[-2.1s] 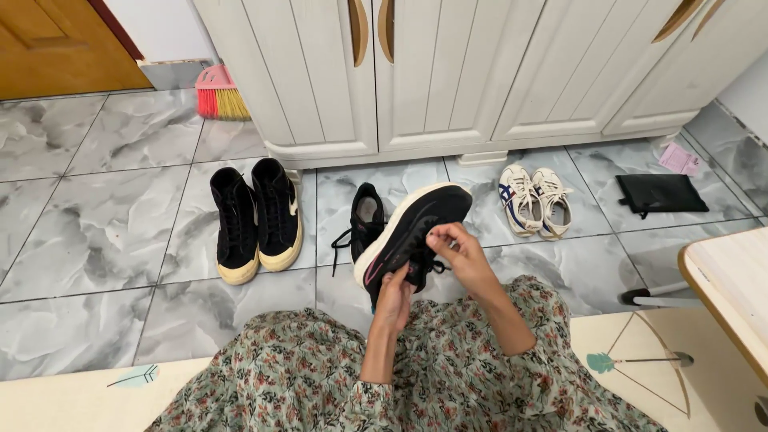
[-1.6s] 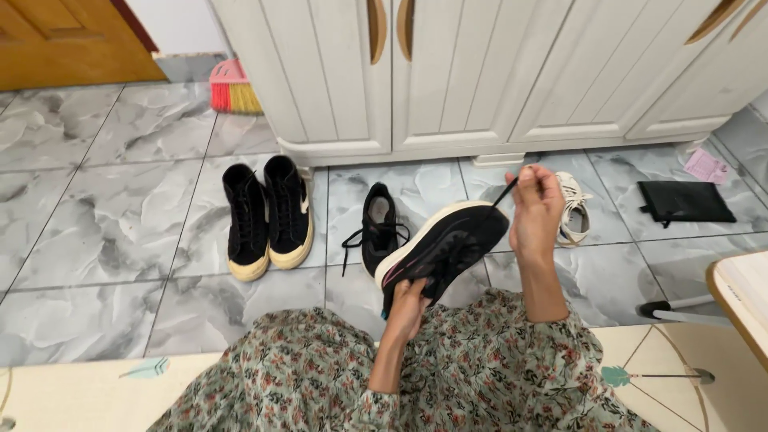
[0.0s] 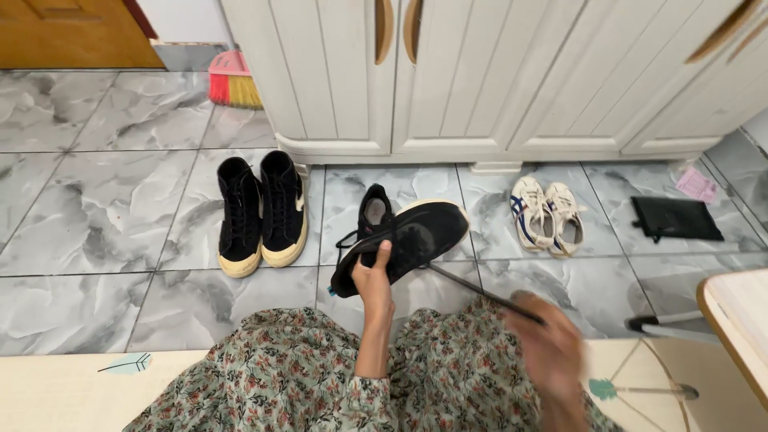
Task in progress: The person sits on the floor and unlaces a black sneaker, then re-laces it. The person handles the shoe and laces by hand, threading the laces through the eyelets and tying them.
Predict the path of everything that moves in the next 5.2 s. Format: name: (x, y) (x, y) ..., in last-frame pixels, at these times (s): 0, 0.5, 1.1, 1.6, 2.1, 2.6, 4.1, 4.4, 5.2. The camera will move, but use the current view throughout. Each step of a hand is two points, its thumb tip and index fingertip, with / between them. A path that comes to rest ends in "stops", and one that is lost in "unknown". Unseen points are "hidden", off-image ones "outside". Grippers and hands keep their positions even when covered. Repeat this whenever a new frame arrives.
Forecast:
black running sneaker with white sole: (402, 245) (402, 226) (407, 235) (447, 252) (423, 249) (422, 254) (411, 244) (431, 250) (431, 252)
black shoelace: (462, 282) (442, 265) (424, 265) (412, 275) (425, 264) (426, 269) (413, 258) (426, 265) (429, 275)
left hand: (380, 244)/(378, 241) (386, 233)/(386, 230) (369, 242)/(386, 233) (343, 275)/(389, 245) (364, 275)/(408, 264) (393, 267)/(403, 265) (382, 250)/(390, 250) (411, 263)/(418, 260) (406, 268)/(413, 259)
right hand: (523, 325)/(516, 315) (523, 284)/(543, 258) (493, 274)/(480, 278) (420, 299)/(423, 285) (447, 288)/(451, 280) (423, 300)/(427, 293) (395, 315)/(407, 311) (413, 301)/(422, 283) (422, 318)/(432, 316)

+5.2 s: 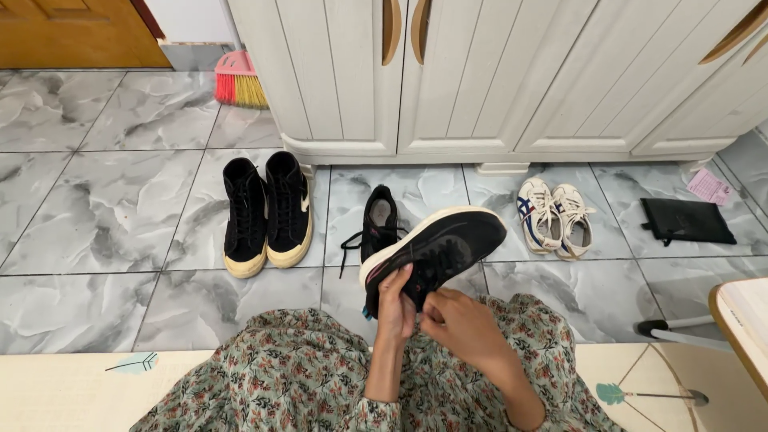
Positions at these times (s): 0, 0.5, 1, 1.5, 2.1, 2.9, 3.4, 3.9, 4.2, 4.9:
black running sneaker with white sole: (432, 253) (432, 251) (425, 258) (429, 248) (418, 248) (414, 257) (411, 257) (415, 261) (402, 259) (412, 250)
black shoelace: (431, 277) (430, 270) (424, 278) (430, 281) (431, 277) (424, 280) (423, 282) (416, 281) (418, 288) (423, 277)
left hand: (407, 269)/(414, 261) (406, 276)/(418, 272) (394, 267)/(406, 267) (390, 266)/(402, 255) (411, 282)/(410, 276) (408, 282)/(416, 283) (410, 283)/(418, 270) (404, 279)/(411, 262) (400, 276)/(403, 257) (411, 276)/(412, 255)
right hand: (424, 321)/(434, 319) (420, 276)/(423, 272) (402, 315)/(414, 316) (432, 293)/(441, 280) (417, 305)/(440, 285) (435, 268)/(440, 244) (436, 253)/(436, 240) (406, 293)/(423, 277) (423, 293)/(426, 281) (422, 300)/(437, 294)

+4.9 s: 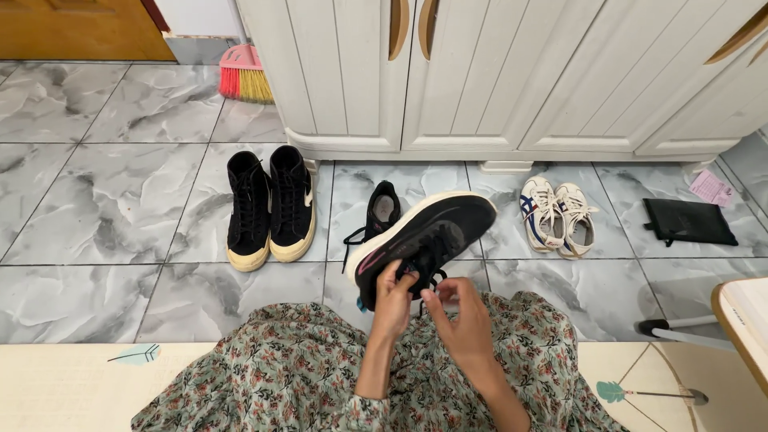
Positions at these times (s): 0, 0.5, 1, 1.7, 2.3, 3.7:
black running sneaker with white sole: (418, 245) (410, 235) (402, 241) (437, 274) (425, 292) (429, 301)
black shoelace: (428, 271) (427, 260) (422, 256) (435, 271) (426, 290) (442, 270)
left hand: (417, 270)/(418, 250) (406, 264)/(400, 251) (408, 271)/(404, 263) (426, 291)/(413, 268) (415, 279)/(420, 272) (407, 278)/(411, 274)
right hand: (427, 293)/(442, 288) (430, 279)/(446, 275) (425, 276)/(430, 263) (449, 277)/(440, 275) (436, 282)/(431, 273) (463, 253)/(474, 227)

